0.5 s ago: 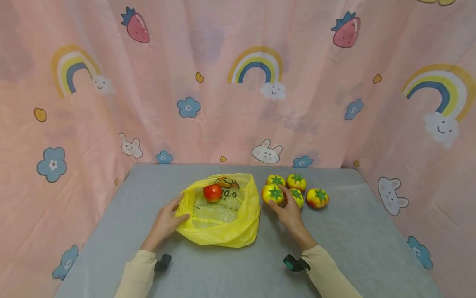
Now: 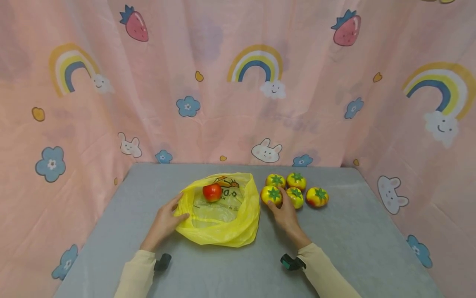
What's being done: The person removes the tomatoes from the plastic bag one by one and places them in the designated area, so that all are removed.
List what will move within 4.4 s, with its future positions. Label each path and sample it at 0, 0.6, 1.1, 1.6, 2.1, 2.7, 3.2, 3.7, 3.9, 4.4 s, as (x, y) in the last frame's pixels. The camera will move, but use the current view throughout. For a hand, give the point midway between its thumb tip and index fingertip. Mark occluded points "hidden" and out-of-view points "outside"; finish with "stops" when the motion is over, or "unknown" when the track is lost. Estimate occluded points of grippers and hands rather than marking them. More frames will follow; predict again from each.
right hand: (280, 194) (278, 194) (278, 195) (280, 194) (282, 186) (270, 184) (253, 188) (238, 188) (235, 187) (228, 187)

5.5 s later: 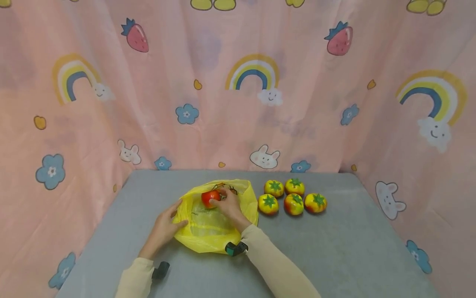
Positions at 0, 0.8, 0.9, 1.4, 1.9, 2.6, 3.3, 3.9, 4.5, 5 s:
red and yellow tomato: (210, 199) (211, 198) (211, 198) (212, 198) (211, 199) (212, 201) (213, 204) (218, 202) (221, 200) (226, 202)
right hand: (222, 193) (223, 196) (223, 196) (222, 197) (221, 197) (222, 198) (222, 201) (226, 199) (228, 196) (233, 197)

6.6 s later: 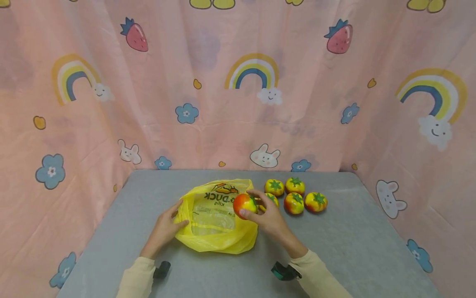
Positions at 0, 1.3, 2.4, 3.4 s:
red and yellow tomato: (245, 206) (276, 209) (285, 216) hidden
right hand: (250, 199) (278, 206) (289, 212) unknown

